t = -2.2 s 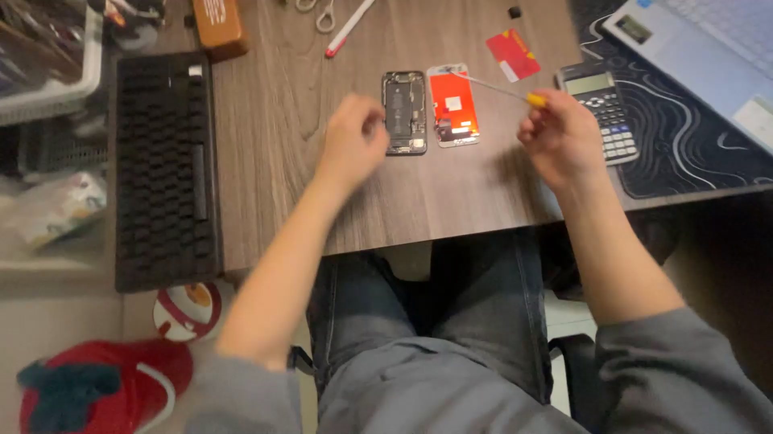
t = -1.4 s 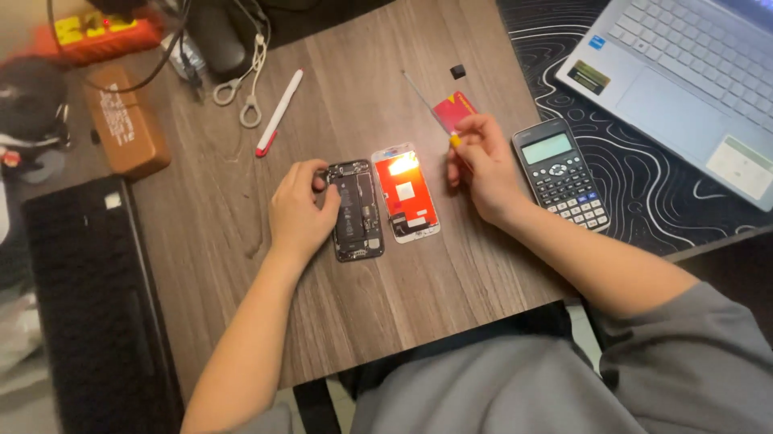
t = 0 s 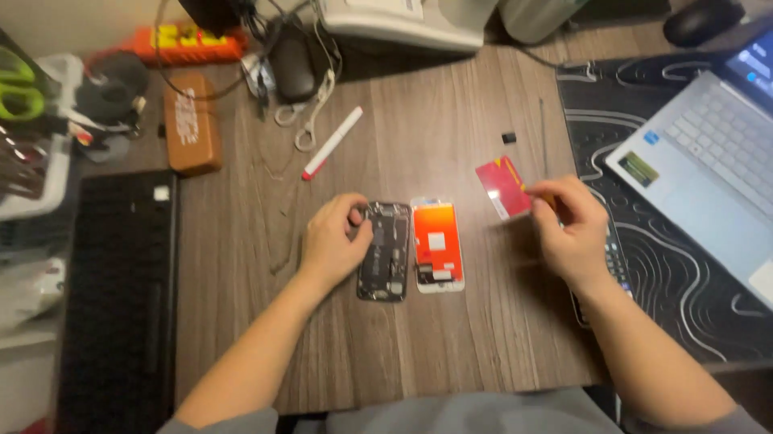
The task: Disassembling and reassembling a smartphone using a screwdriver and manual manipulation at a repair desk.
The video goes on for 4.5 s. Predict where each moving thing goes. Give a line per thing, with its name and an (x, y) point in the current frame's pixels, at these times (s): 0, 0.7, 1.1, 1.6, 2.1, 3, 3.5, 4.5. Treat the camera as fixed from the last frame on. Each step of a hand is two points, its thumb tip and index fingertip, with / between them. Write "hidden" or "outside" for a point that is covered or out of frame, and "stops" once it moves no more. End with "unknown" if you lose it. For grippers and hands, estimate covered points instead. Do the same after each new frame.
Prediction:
yellow and red screwdriver: (545, 169) (537, 205) (521, 200) (502, 195) (484, 190) (448, 191) (471, 171) (455, 213)
opened black phone body: (384, 251) (385, 272) (385, 272) (385, 272) (385, 272) (377, 259) stops
left hand: (367, 223)/(365, 204) (337, 384)/(320, 397) (350, 280)/(326, 284) (341, 342)/(285, 359) (376, 302)/(371, 260) (401, 286)/(372, 214) (409, 262)/(381, 211) (376, 311)/(392, 227)
right hand: (534, 197)/(528, 190) (541, 205)/(532, 196) (563, 197)/(556, 188) (495, 231)/(481, 230) (497, 219)/(482, 220) (444, 224)/(443, 210) (465, 201)/(455, 186) (425, 276)/(435, 251)

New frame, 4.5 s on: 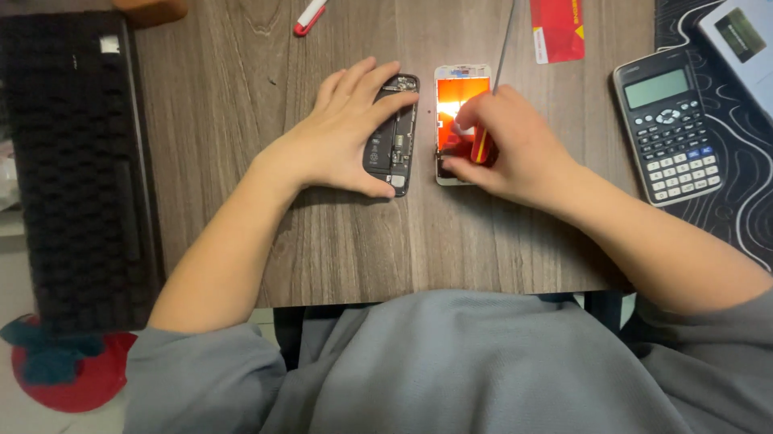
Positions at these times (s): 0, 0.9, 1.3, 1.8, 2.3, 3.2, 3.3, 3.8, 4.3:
yellow and red screwdriver: (498, 80) (468, 91) (478, 65) (494, 104) (475, 88) (436, 101) (436, 101) (438, 101) (427, 103)
opened black phone body: (389, 135) (399, 120) (397, 114) (394, 98) (397, 110) stops
left hand: (388, 203)/(413, 98) (403, 146)/(411, 80) (409, 169)/(410, 79) (395, 163)/(388, 141) (413, 192)/(411, 142) (408, 189)/(403, 146) stops
right hand: (449, 163)/(466, 130) (442, 152)/(449, 131) (484, 81)/(464, 64) (480, 84)/(468, 87) (454, 99)/(447, 90) (422, 130)/(405, 130) (424, 128)/(406, 130) (425, 132)/(404, 125) (415, 129)/(402, 133)

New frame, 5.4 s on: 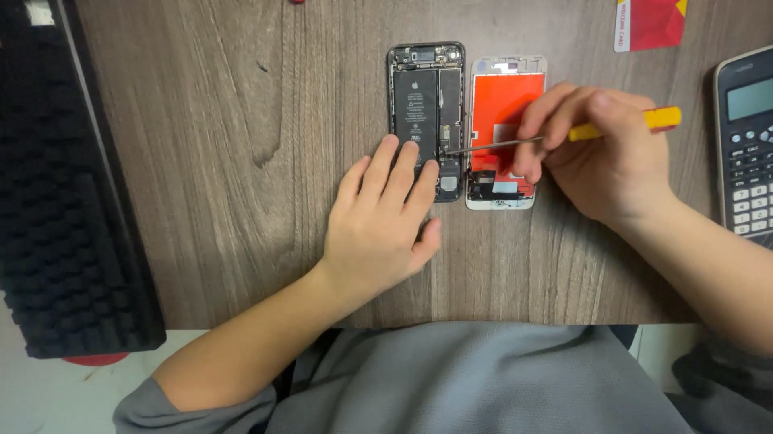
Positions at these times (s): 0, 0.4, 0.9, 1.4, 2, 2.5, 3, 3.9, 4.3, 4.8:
yellow and red screwdriver: (568, 135) (564, 136) (567, 136) (572, 137) (595, 128) (581, 144) (572, 80) (556, 101) stops
left hand: (434, 217)/(434, 168) (436, 217)/(432, 163) (439, 222)/(438, 164) (442, 220)/(440, 164) (440, 219)/(442, 163) (436, 213)/(443, 171) (438, 204)/(444, 169) (437, 180)/(439, 165) stops
right hand: (585, 102)/(554, 149) (578, 101)/(549, 150) (580, 101)/(551, 150) (587, 103)/(556, 152) (572, 121)/(567, 137) (531, 131)/(508, 125) (510, 108)/(512, 114) (496, 119)/(511, 118) stops

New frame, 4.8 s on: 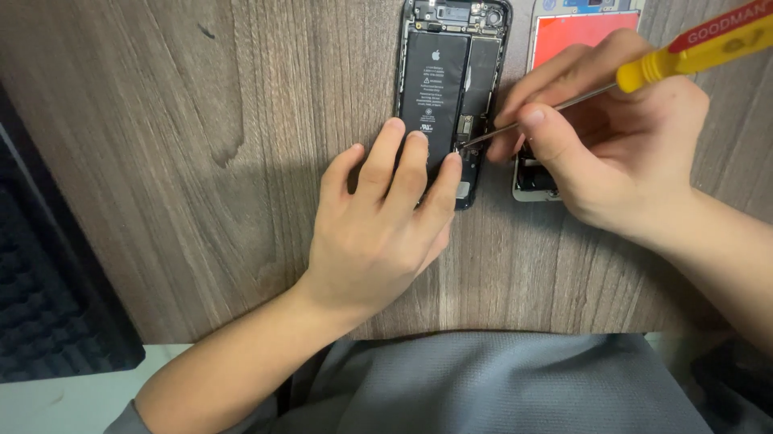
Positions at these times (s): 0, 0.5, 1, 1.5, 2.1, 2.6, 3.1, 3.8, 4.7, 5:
yellow and red screwdriver: (621, 81) (618, 82) (618, 80) (615, 88) (635, 74) (620, 81) (618, 86) (617, 89) (623, 93) (623, 97)
left hand: (442, 183)/(451, 162) (443, 184)/(454, 160) (442, 185)/(453, 160) (440, 186)/(454, 161) (442, 195)/(458, 160) (460, 197)/(464, 160) (461, 196)/(464, 161) (462, 199)/(465, 161) (453, 195)/(462, 160) (454, 196)/(461, 162)
right hand: (527, 105)/(553, 102) (526, 104)/(552, 104) (525, 101)/(540, 110) (518, 111)/(535, 112) (535, 99)/(565, 96) (528, 109)/(563, 102) (527, 113)/(564, 106) (526, 116)/(559, 110) (525, 120)/(546, 116) (527, 123)/(550, 115)

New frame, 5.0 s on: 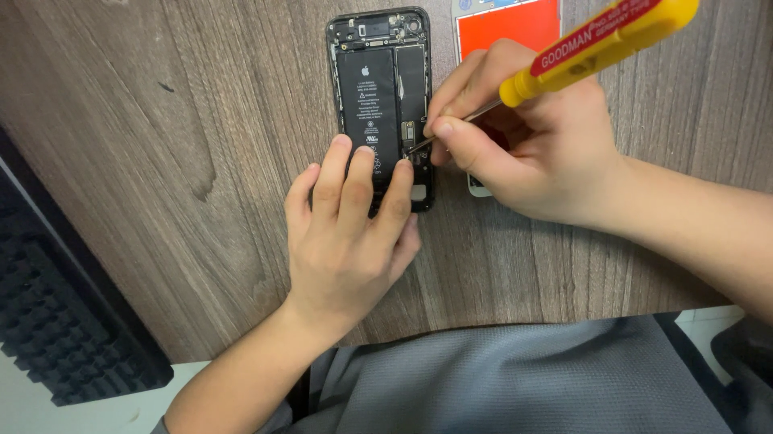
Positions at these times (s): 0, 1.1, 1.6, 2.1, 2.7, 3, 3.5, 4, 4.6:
yellow and red screwdriver: (522, 87) (518, 93) (503, 152) (519, 104) (544, 73) (532, 83) (523, 87) (526, 78) hidden
left hand: (403, 202)/(404, 168) (403, 200)/(404, 167) (406, 201)/(405, 165) (404, 198)/(404, 164) (399, 205)/(390, 175) stops
right hand: (440, 125)/(456, 116) (436, 130)/(456, 120) (427, 152)/(454, 168) (439, 135)/(452, 127) (448, 114)/(472, 112) (440, 122)/(466, 120) (434, 126)/(460, 120) (435, 118)/(459, 118) unknown

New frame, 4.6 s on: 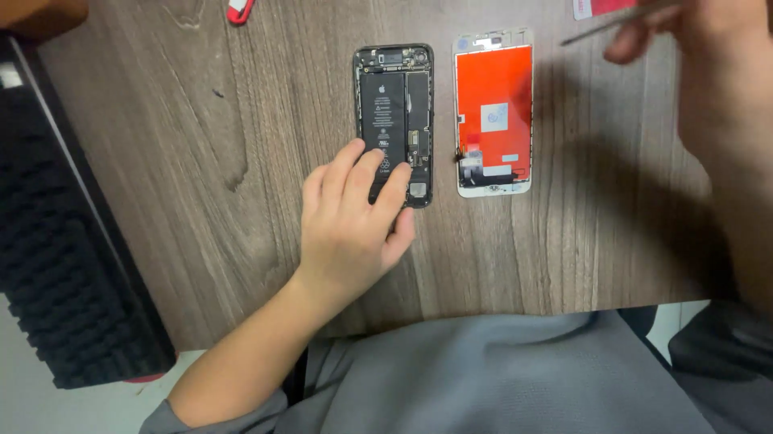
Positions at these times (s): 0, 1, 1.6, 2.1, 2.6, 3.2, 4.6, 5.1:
yellow and red screwdriver: hidden (503, 181) (500, 177) (504, 172) (491, 167) (482, 166) (496, 174) (486, 171)
opened black phone body: (395, 125) (407, 115) stops
left hand: (398, 201)/(402, 172) (405, 196)/(407, 167) (406, 210)/(411, 175) (404, 210)/(408, 177) (404, 209)/(408, 178) (402, 209)/(403, 175) (413, 177)/(419, 159) (419, 181)/(423, 158)

